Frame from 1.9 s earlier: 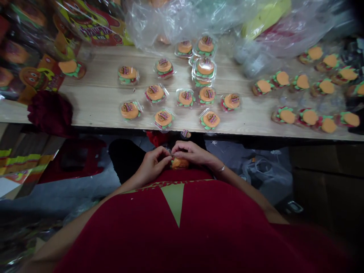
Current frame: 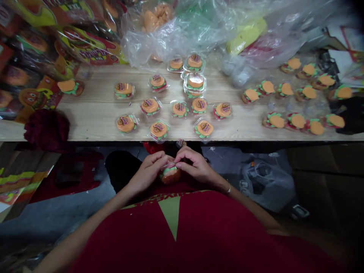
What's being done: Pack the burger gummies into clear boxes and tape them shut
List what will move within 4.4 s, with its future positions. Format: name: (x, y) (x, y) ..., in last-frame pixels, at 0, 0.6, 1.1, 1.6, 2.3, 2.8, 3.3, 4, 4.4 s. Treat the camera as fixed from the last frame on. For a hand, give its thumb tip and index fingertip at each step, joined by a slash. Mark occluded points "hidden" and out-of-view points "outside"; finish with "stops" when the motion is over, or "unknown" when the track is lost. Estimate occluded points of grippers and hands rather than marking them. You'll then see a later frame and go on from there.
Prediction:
burger gummy in clear labeled box: (169, 174) (171, 183) (175, 180) (176, 174) (171, 166) (167, 176) (169, 175) (164, 178) (166, 179)
left hand: (172, 159)/(169, 166) (175, 169)/(176, 171) (175, 175)/(178, 172) (177, 166)/(179, 168) (170, 159)/(174, 154) (172, 165)/(173, 166) (174, 163)/(172, 166) (166, 168)/(163, 170) (167, 169)/(162, 173)
right hand: (177, 164)/(176, 165) (178, 174)/(178, 174) (180, 174)/(180, 175) (180, 167)/(178, 166) (180, 159)/(170, 152) (175, 168)/(172, 166) (175, 164)/(174, 164) (169, 170)/(169, 171) (166, 170)/(169, 173)

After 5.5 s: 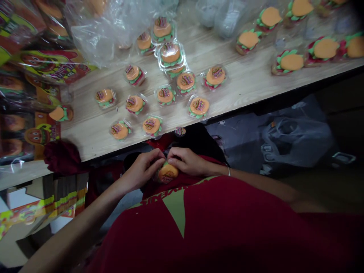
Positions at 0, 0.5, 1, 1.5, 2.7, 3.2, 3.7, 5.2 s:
burger gummy in clear labeled box: (167, 172) (170, 172) (170, 172) (170, 168) (174, 176) (176, 174) (181, 169) (163, 155)
left hand: (166, 161)/(166, 164) (164, 165)/(165, 166) (164, 167)/(165, 164) (165, 161)/(166, 158) (173, 168)/(179, 169) (174, 163)/(174, 167) (170, 167)/(172, 162) (160, 144)/(159, 147)
right hand: (170, 161)/(172, 164) (165, 162)/(167, 165) (167, 161)/(168, 163) (174, 158)/(160, 154) (178, 166)/(180, 166) (175, 161)/(177, 162) (183, 155)/(186, 157) (176, 149)/(178, 149)

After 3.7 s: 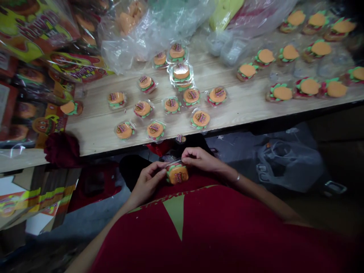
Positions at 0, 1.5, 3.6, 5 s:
burger gummy in clear labeled box: (177, 174) (162, 157) (163, 158) (187, 166)
left hand: (167, 169)/(169, 166) (161, 147)/(159, 150) (144, 147)/(157, 148) (191, 154)/(190, 156)
right hand: (181, 160)/(183, 162) (175, 154)/(177, 154) unknown

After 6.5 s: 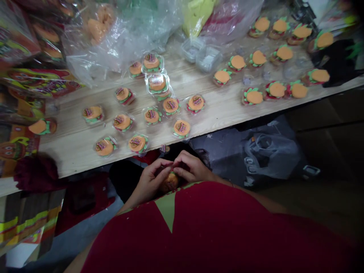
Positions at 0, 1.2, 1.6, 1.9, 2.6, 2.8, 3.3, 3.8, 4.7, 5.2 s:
burger gummy in clear labeled box: (169, 181) (169, 176) (168, 175) (167, 174) (162, 177) (161, 177) (158, 172) (164, 171) (165, 168) (165, 174)
left hand: (171, 168)/(174, 166) (168, 170)/(170, 166) (168, 168)/(172, 165) (166, 166)/(167, 166) (160, 165)/(164, 171) (159, 166)/(163, 170) (153, 157)/(154, 160) (158, 156)/(157, 160) (155, 155)/(156, 159) (165, 160)/(167, 163)
right hand: (174, 171)/(175, 169) (171, 170)/(171, 168) (170, 169)/(172, 170) (169, 166)/(171, 169) (165, 165)/(170, 167) (163, 165)/(168, 168) (166, 164)/(167, 163) (175, 166)/(170, 160) (173, 163)/(171, 159) (175, 168)/(172, 163)

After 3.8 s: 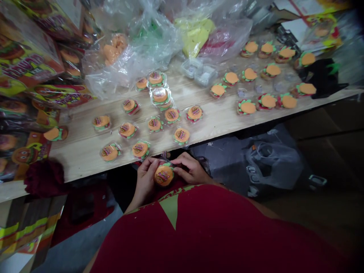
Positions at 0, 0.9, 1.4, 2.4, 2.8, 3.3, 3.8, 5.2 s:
burger gummy in clear labeled box: (164, 174) (165, 172) (165, 178) (164, 178) (163, 179) (165, 182) stops
left hand: (159, 160)/(159, 164) (157, 159)/(157, 163) (165, 164)/(168, 167) (165, 167)/(165, 167) (164, 167)/(164, 168) (167, 173)/(169, 172) (168, 174)/(170, 173) (165, 169)/(167, 170)
right hand: (174, 170)/(171, 165) (173, 167)/(171, 164) (175, 172)/(172, 168) (172, 169)/(169, 165) (170, 171)/(170, 168) (172, 174)/(174, 177) stops

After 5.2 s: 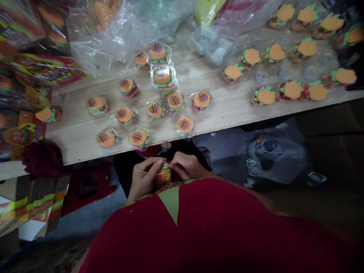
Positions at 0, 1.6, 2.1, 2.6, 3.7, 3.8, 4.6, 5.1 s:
burger gummy in clear labeled box: (163, 175) hidden hidden (188, 171) (164, 185) (164, 186) (87, 160) (73, 135)
right hand: (171, 167)/(173, 171) outside outside (350, 72)/(338, 76) (164, 171)/(164, 172) (162, 172)/(162, 172) (87, 142)/(82, 143) (83, 122)/(79, 123)

